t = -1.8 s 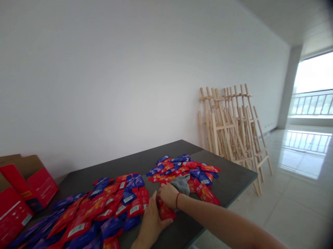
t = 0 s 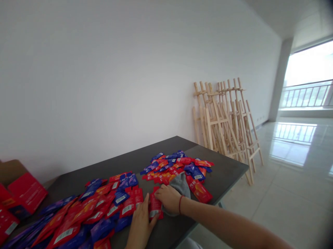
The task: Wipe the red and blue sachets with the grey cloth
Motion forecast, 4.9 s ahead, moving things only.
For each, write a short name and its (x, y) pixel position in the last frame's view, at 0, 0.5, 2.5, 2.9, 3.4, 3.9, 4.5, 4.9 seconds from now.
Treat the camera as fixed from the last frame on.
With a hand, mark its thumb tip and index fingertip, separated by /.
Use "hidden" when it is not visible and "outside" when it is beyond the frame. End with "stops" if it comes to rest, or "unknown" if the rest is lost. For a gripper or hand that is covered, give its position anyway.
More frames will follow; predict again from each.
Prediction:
grey cloth: (180, 188) (175, 195) (176, 194) (177, 192) (179, 197) (180, 196) (179, 194) (181, 198)
red sachet: (156, 205) (152, 201) hidden (138, 193) stops
red sachet: hidden hidden (168, 178) (168, 177) (152, 189) (156, 201) (153, 205) (156, 205)
left hand: (154, 213)/(149, 195) (152, 217)/(149, 195) (101, 194)/(103, 194) (166, 180)/(164, 174) (151, 193)/(149, 185) (153, 198)/(153, 195) (149, 209)/(150, 200) (158, 217)/(156, 198)
right hand: (159, 204)/(157, 200) (161, 220)/(153, 219) (157, 215)/(150, 214) (157, 219)/(151, 215) (165, 207)/(154, 206) (165, 203)/(155, 197) (165, 210)/(157, 211) (168, 215)/(160, 215)

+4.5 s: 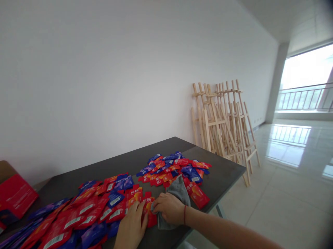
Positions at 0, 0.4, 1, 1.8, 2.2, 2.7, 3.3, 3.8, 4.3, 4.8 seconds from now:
grey cloth: (176, 197) (178, 201) (179, 201) (173, 193) (171, 193) (170, 184) (174, 191) (175, 194) (180, 201) (178, 200)
red sachet: (149, 209) (152, 209) (153, 208) (152, 211) (152, 211) (155, 212) (154, 209) (153, 208) (156, 208) (145, 204)
left hand: (145, 212)/(146, 203) (154, 221)/(152, 201) (149, 228)/(153, 205) (149, 224)/(145, 196) (150, 227)/(147, 196) (149, 225)/(145, 195) (148, 226)/(145, 197) (147, 226)/(146, 198) (159, 203)/(155, 196) (147, 197)/(144, 189)
right hand: (161, 214)/(153, 214) (165, 220)/(156, 219) (169, 223)/(156, 227) (157, 212)/(150, 212) (155, 213)/(150, 215) (150, 203)/(150, 200) (158, 208)/(152, 204) (161, 215)/(153, 211) (173, 210)/(163, 213) (173, 214)/(163, 217)

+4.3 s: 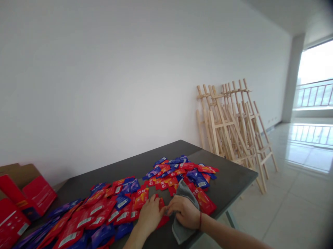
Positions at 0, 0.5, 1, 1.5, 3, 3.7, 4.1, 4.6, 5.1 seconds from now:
grey cloth: (185, 206) (183, 205) (182, 179) (181, 182) (182, 199) (182, 197) (179, 194) (179, 193) (177, 208)
red sachet: (161, 212) (151, 208) (146, 208) (140, 207) stops
red sachet: hidden hidden (174, 190) (174, 187) (159, 210) (158, 213) (157, 213) (157, 214) (155, 208)
left hand: (164, 208)/(160, 200) (152, 201)/(149, 192) (145, 204)/(149, 198) (177, 196)/(182, 194) (160, 223)/(158, 204) (160, 221)/(154, 196) (161, 222)/(153, 197) (164, 228)/(153, 196) (163, 227)/(153, 197)
right hand: (178, 216)/(167, 219) (178, 219)/(167, 222) (183, 174)/(176, 172) (181, 176)/(173, 174) (169, 209)/(161, 209) (168, 211)/(160, 211) (164, 215)/(157, 215) (163, 211)/(157, 211) (165, 227)/(161, 231)

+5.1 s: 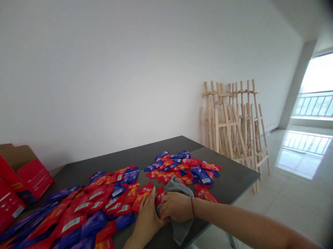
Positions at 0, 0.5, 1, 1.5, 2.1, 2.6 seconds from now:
grey cloth: (180, 202) (177, 188) (177, 186) (181, 184) (186, 200) (186, 192)
red sachet: (161, 201) (162, 206) (160, 205) (164, 202) (162, 198) (159, 190)
left hand: (164, 218)/(155, 189) (164, 220)/(155, 191) (163, 212)/(160, 198) (165, 213)/(165, 204) (165, 212)/(165, 205) (160, 199)/(159, 206)
right hand: (167, 219)/(163, 222) (161, 206)/(157, 205) (160, 199)/(159, 200) (163, 189)/(162, 188) (177, 214)/(165, 217) (174, 194)/(164, 188)

